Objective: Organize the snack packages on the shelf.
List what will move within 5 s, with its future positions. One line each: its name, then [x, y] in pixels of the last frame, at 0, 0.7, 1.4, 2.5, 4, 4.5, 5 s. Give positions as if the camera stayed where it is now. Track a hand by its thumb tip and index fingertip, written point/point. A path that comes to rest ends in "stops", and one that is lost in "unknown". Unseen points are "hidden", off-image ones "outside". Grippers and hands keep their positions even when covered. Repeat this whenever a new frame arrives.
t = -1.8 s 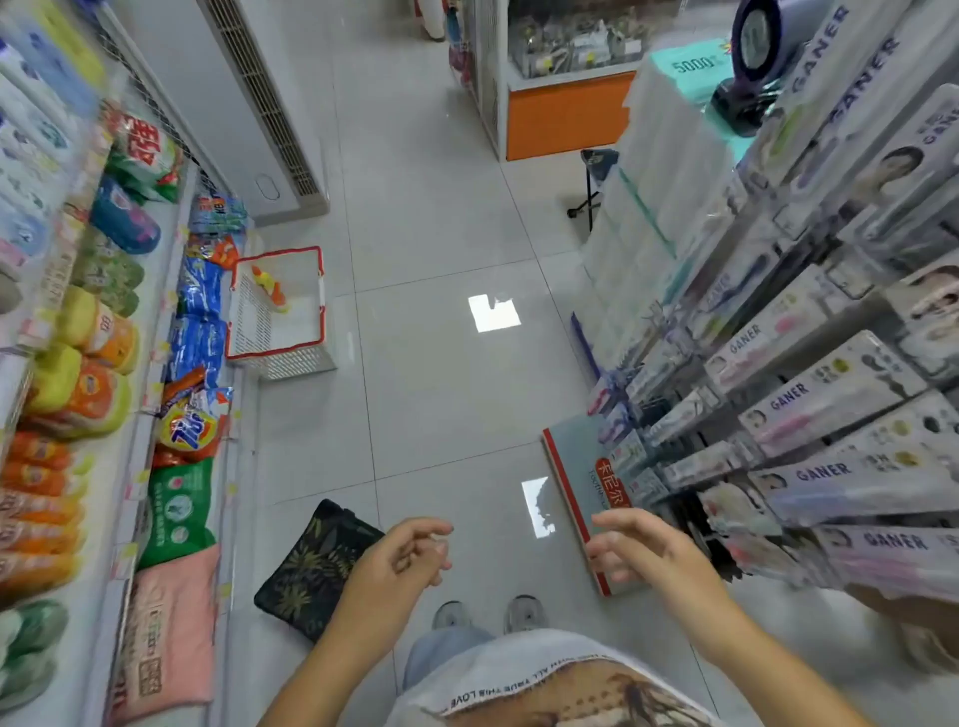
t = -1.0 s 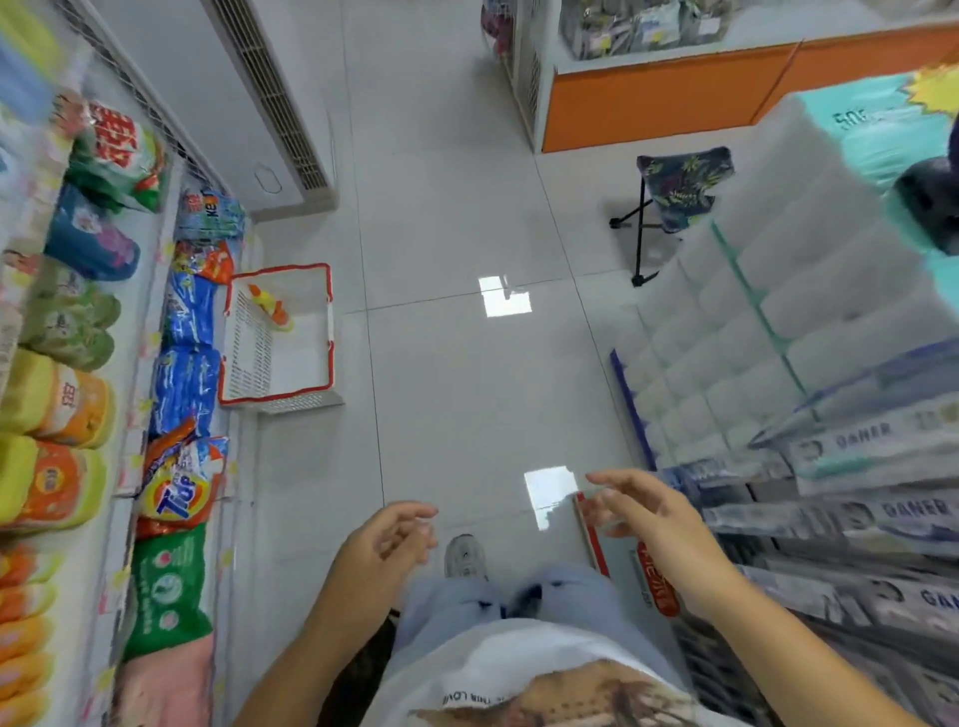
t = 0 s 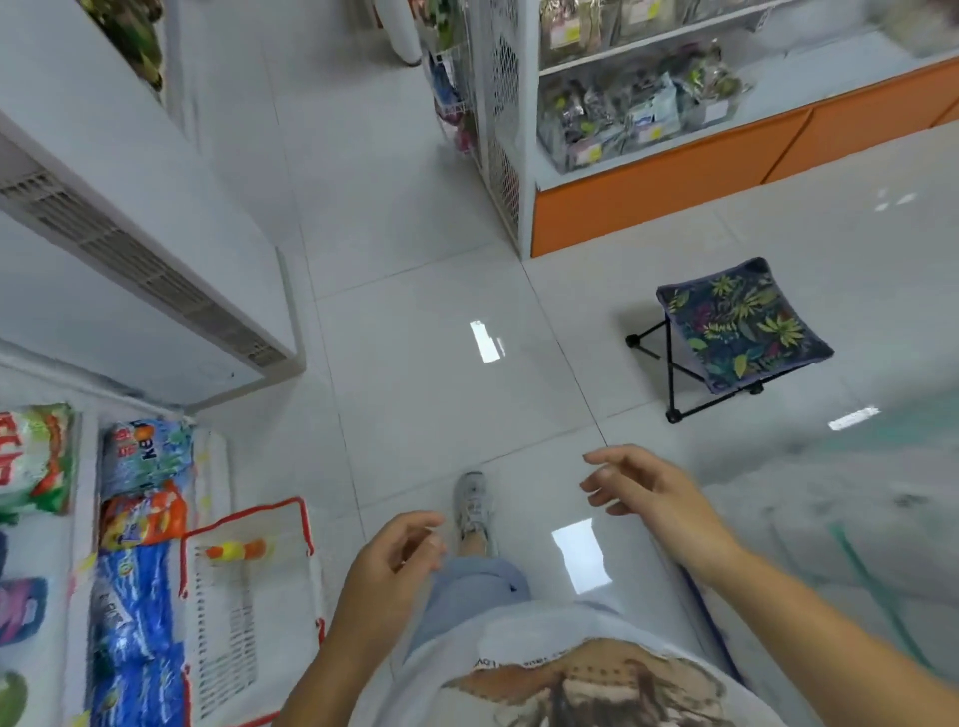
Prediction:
clear plum packet with green fruit print: hidden hidden [589, 124] [589, 124] [575, 110] [564, 121] [560, 127]
left hand: [433, 538]/[446, 525] [577, 167]/[591, 159] [618, 60]/[626, 55] [666, 76]/[669, 74] [592, 120]/[585, 120] [580, 107]/[550, 109] [574, 117]/[548, 113]
right hand: [605, 473]/[588, 463] [705, 227]/[693, 221] [710, 50]/[702, 45] [711, 49]/[702, 52] [582, 92]/[576, 96] [577, 119]/[564, 98] [581, 129]/[574, 114]

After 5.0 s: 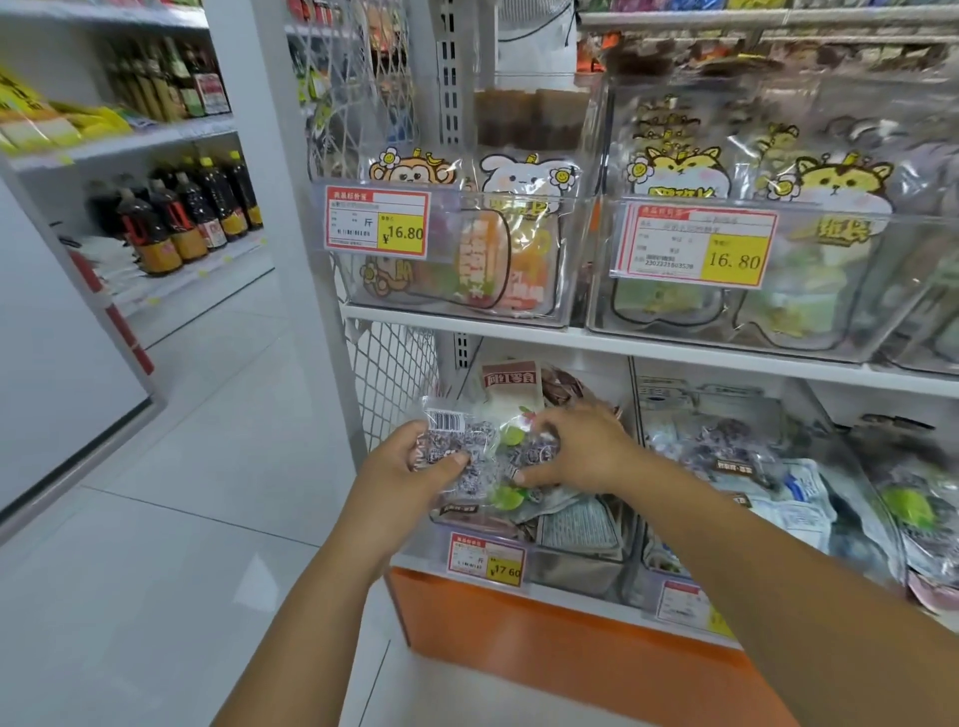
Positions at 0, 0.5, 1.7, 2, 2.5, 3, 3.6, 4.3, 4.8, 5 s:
clear plum packet with green fruit print: [456, 447] [477, 462] [926, 500] [943, 506] [943, 506] [943, 506] [943, 506] [943, 506] hidden hidden
clear plum packet with green fruit print: [524, 447] [541, 440] [904, 515] [912, 517] [912, 517] [912, 517] [912, 517] hidden hidden hidden
clear plum packet with green fruit print: [501, 501] [501, 501] [501, 501] [501, 501] [500, 489] [582, 466] [687, 450] [782, 479] outside outside
clear plum packet with green fruit print: [724, 450] [724, 450] [724, 450] [724, 450] [724, 450] [719, 455] [817, 468] [832, 483] [952, 529] [952, 529]
left hand: [464, 444]/[426, 404] [497, 457]/[456, 416] [757, 516]/[745, 447] [643, 504]/[636, 449] [488, 507]/[489, 451] [610, 483]/[565, 444] [697, 464]/[671, 429] [828, 514]/[801, 529] [891, 612]/[886, 536] [873, 606]/[877, 551]
right hand: [514, 475]/[529, 433] [547, 440]/[554, 390] outside [758, 491]/[735, 452] [514, 496]/[495, 462] [716, 472]/[720, 425] [861, 475]/[849, 440] [855, 534]/[871, 453] outside outside

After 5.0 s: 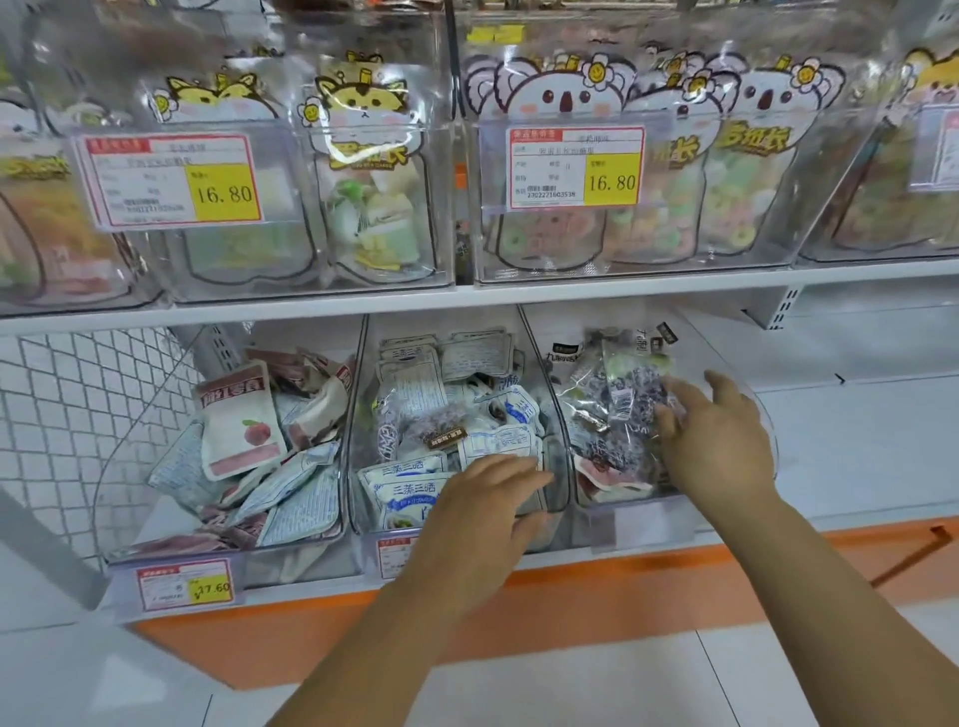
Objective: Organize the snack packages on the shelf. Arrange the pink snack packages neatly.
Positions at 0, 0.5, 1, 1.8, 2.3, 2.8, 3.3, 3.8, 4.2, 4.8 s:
clear plum packet with green fruit print: [420, 427] [420, 427] [414, 428] [437, 411] [501, 396] [525, 395] [644, 396] stops
left hand: [550, 502]/[558, 451] [374, 468]/[342, 393] [373, 465]/[348, 392] [433, 446]/[403, 384] [506, 417]/[483, 388] [536, 413]/[517, 372] [583, 464]/[558, 394] [473, 450]/[466, 387] [350, 526]/[335, 446] [372, 489]/[347, 405]
right hand: [667, 404]/[674, 378] [440, 446]/[421, 409] [429, 412]/[417, 400] [480, 401]/[460, 408] [600, 387]/[633, 362] [587, 354]/[589, 313] [642, 432]/[683, 383] [587, 403]/[580, 367] [425, 508]/[415, 468] [446, 456]/[451, 429]

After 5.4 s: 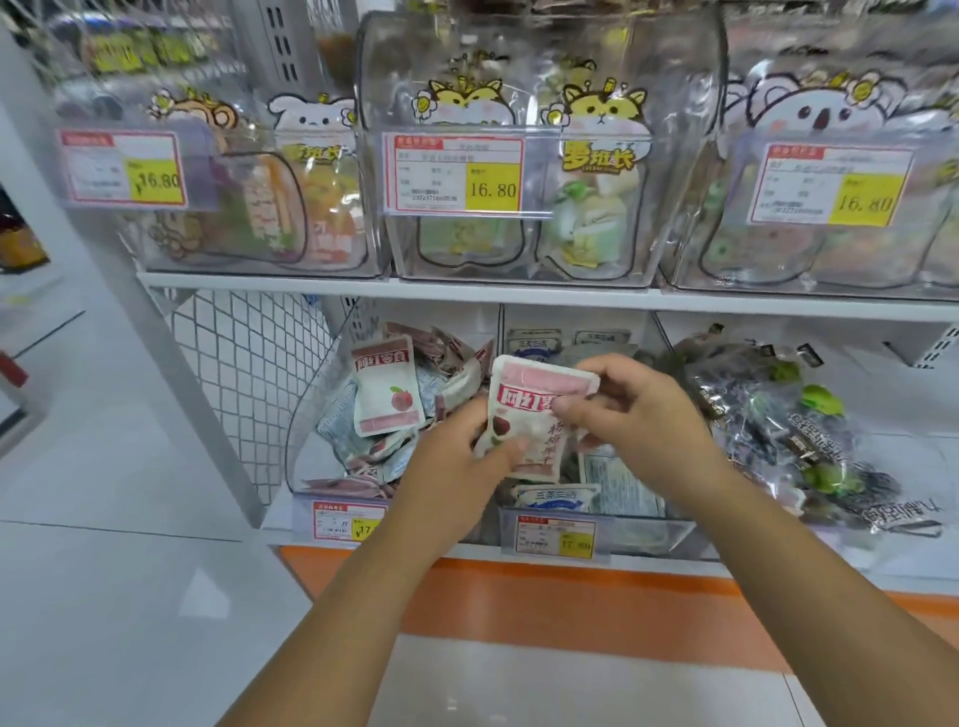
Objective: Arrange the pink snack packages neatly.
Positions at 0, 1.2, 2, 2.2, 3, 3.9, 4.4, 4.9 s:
pink and white bayberry packet: [530, 415] [348, 410] [369, 405] stops
pink and white bayberry packet: hidden hidden hidden hidden [522, 385] [457, 380] stops
blue and white snack packet: hidden hidden [589, 355] [589, 355] hidden [573, 382] [581, 340] [555, 395]
left hand: [528, 436]/[534, 411] [467, 438]/[454, 387] [522, 451]/[514, 388] [526, 459]/[516, 392] [536, 420]/[524, 402] [475, 403]/[464, 379] stops
right hand: [555, 409]/[556, 385] [582, 434]/[569, 433] [559, 463]/[559, 438] [558, 467]/[560, 438] [594, 380]/[579, 372] [587, 418]/[613, 369] [592, 347]/[623, 327] [598, 441]/[571, 402]

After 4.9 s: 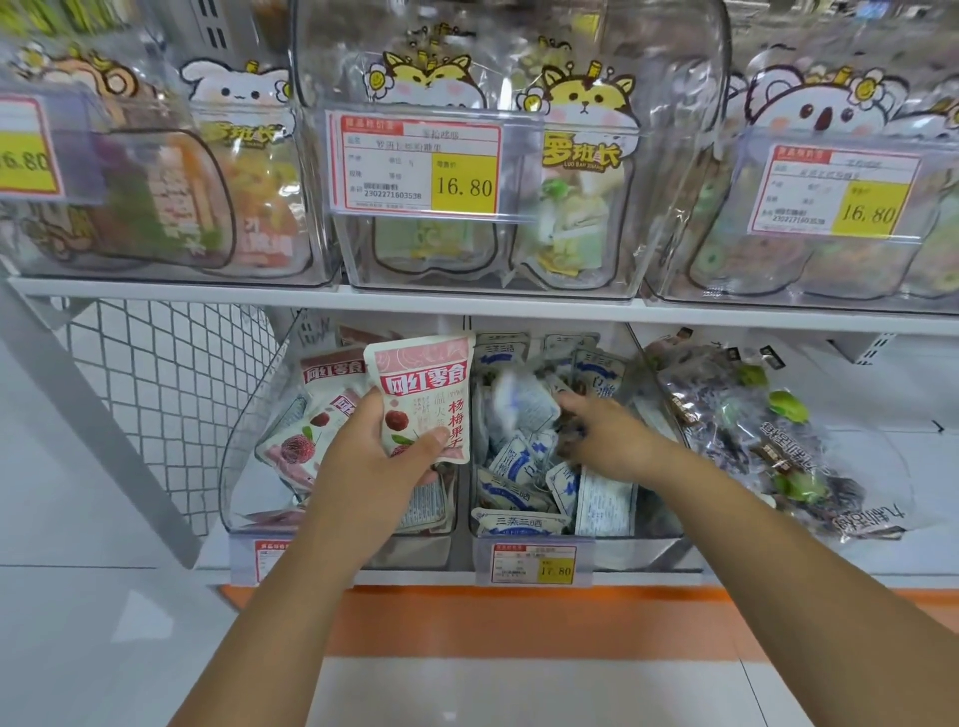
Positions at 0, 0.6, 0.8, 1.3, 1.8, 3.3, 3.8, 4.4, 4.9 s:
pink and white bayberry packet: [424, 399] [417, 394] [413, 396] [426, 401] [435, 404] [430, 411] [386, 400] [392, 450] hidden
pink and white bayberry packet: hidden hidden hidden hidden hidden hidden [574, 374] [423, 398] [416, 390]
blue and white snack packet: [605, 502] [605, 502] [605, 502] [596, 435] hidden hidden hidden hidden hidden
clear plum packet with green fruit print: hidden hidden hidden hidden [545, 469] [747, 449] stops
left hand: [442, 426]/[432, 396] [437, 417]/[422, 398] [434, 424]/[421, 401] [443, 429]/[435, 401] [448, 435]/[440, 408] [450, 442]/[440, 412] [394, 448]/[339, 359] [359, 464]/[354, 415] [473, 488]/[468, 420]
right hand: [570, 452]/[541, 411] [533, 477]/[519, 437] [574, 499]/[533, 412] [562, 422]/[546, 398] [555, 406]/[562, 408] [568, 424]/[575, 414] [572, 396]/[600, 389] [436, 421]/[440, 370] [487, 517]/[481, 494]

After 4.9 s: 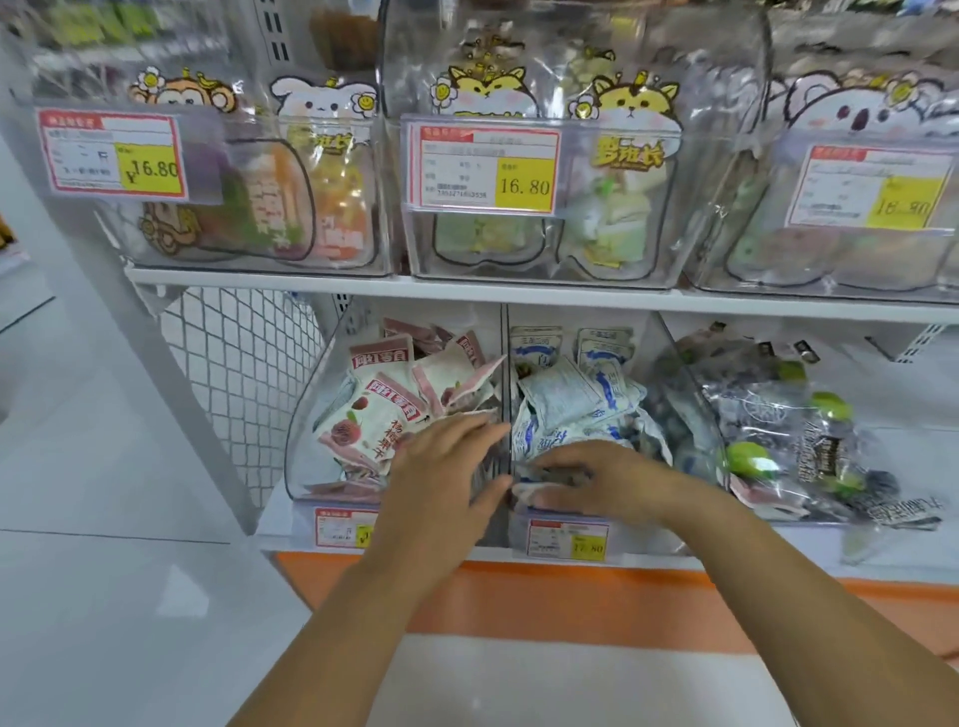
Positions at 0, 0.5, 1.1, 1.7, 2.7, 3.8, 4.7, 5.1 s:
pink and white bayberry packet: [372, 421] [372, 421] [372, 421] [345, 416] [373, 441] [360, 452] [392, 469] [392, 475]
pink and white bayberry packet: [457, 378] [457, 378] [457, 378] [417, 393] [463, 380] [458, 416] [458, 416] hidden
pink and white bayberry packet: [382, 363] [382, 363] [382, 363] [382, 363] [382, 363] [372, 379] [395, 393] [392, 380]
left hand: [513, 465]/[509, 403] [501, 472]/[506, 413] [473, 466]/[475, 401] [344, 481]/[338, 425] [310, 469]/[294, 401] [357, 427]/[355, 367] [411, 453]/[394, 409] [418, 441]/[407, 398]
right hand: [525, 493]/[518, 475] [619, 393]/[619, 349] [559, 460]/[547, 424] [429, 452]/[396, 408] [364, 461]/[369, 419] [381, 398]/[366, 374] [414, 400]/[396, 370] [426, 422]/[408, 433]

